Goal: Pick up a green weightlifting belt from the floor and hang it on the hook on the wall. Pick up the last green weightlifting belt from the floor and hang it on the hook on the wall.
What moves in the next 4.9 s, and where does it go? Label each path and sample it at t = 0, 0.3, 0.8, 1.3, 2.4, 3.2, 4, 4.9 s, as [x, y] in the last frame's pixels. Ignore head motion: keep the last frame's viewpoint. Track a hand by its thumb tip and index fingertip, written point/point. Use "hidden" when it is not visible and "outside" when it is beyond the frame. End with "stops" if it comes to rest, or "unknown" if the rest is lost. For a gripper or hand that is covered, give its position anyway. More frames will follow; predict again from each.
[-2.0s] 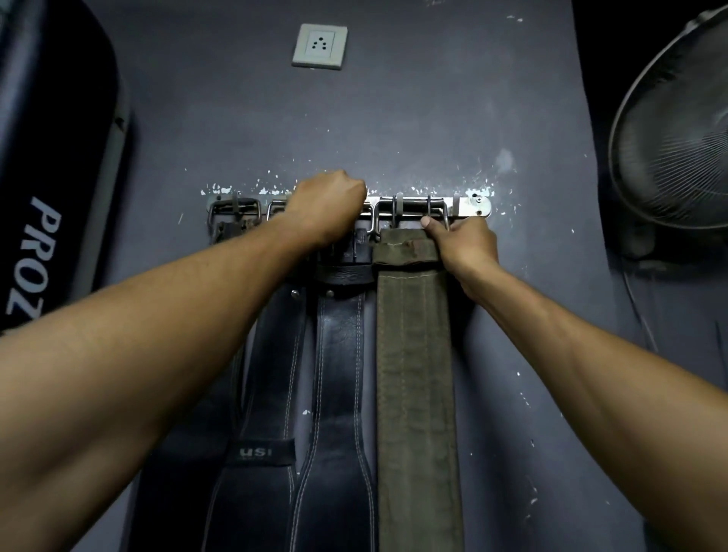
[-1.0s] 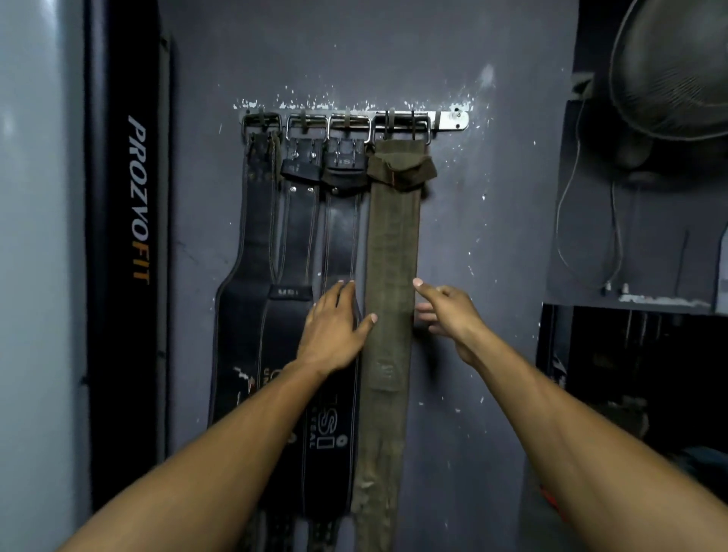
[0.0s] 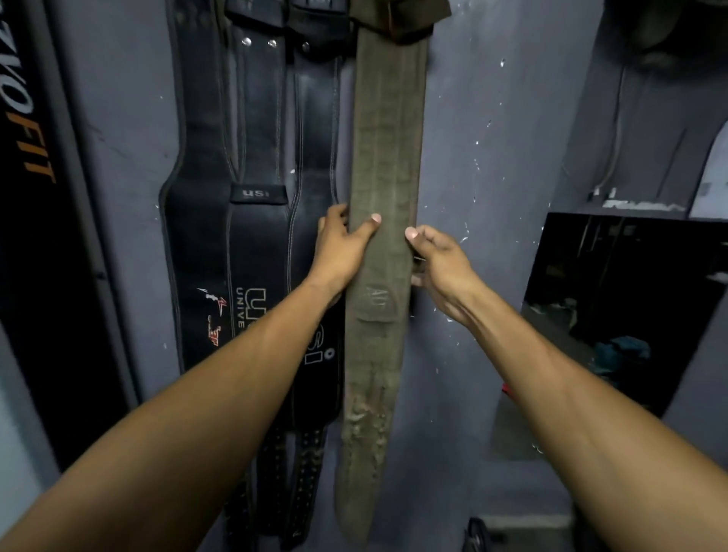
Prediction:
green weightlifting belt: [380, 267] [381, 287] [389, 355] outside hidden hidden hidden hidden
left hand: [377, 216]/[360, 214] [377, 249]/[387, 258] [376, 439]/[379, 436] outside/[381, 525] outside outside outside outside
right hand: [407, 235]/[400, 245] [399, 258]/[388, 256] [379, 340]/[375, 332] [376, 515]/[379, 492] outside outside outside outside

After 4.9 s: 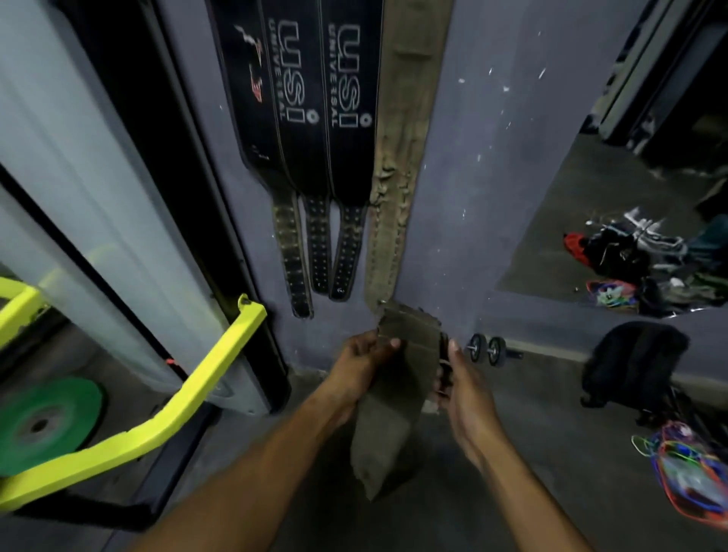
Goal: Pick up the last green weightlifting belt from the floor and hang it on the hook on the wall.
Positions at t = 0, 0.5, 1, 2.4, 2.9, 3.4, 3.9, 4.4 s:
green weightlifting belt: [398, 387] [335, 419] [257, 535] [253, 322] [250, 301] [230, 417] [257, 328] [218, 409]
left hand: [396, 348]/[406, 353] [305, 283]/[340, 292] [227, 284]/[231, 299] [267, 356]/[282, 322] [265, 406]/[282, 381] outside/[155, 20] outside outside/[145, 10]
right hand: [444, 344]/[420, 356] [364, 295]/[348, 298] [311, 269]/[308, 305] unknown

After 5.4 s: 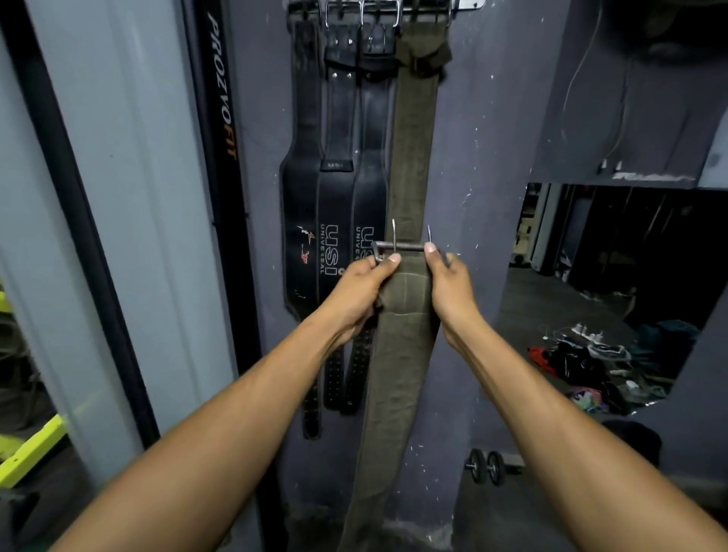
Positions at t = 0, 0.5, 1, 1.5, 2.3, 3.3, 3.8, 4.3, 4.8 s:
green weightlifting belt: [412, 188] [412, 188] [412, 188] [412, 188] [412, 188] [412, 188] [413, 142] [392, 220] [392, 220]
green weightlifting belt: [395, 398] [447, 351] [460, 294] [456, 204] [454, 168] [432, 169] [448, 167] [438, 181] [423, 209]
left hand: [398, 261]/[412, 270] [431, 211]/[430, 221] [456, 142]/[461, 148] [465, 28]/[454, 56] outside/[441, 9] [428, 14]/outside [416, 12]/outside [434, 24]/[432, 28] [439, 88]/[428, 51]
right hand: [425, 238]/[414, 261] [464, 197]/[465, 213] [495, 130]/[497, 150] [499, 12]/[498, 35] outside/[490, 0] [481, 0]/[484, 18] outside/[485, 10] outside/[483, 19] [457, 64]/[454, 74]

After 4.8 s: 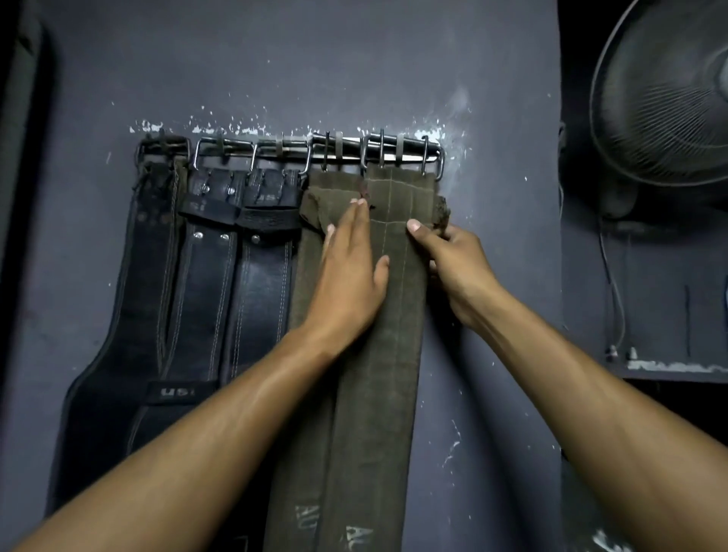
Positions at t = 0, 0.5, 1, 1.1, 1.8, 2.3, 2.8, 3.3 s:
green weightlifting belt: [373, 444] [385, 477] [398, 489] [397, 498] outside outside outside outside
left hand: [382, 258]/[358, 204] [374, 345]/[383, 346] [378, 539]/outside outside outside outside unknown
right hand: [410, 224]/[405, 238] [400, 321]/[388, 327] [405, 437]/[395, 434] [396, 464]/[389, 457] outside outside unknown

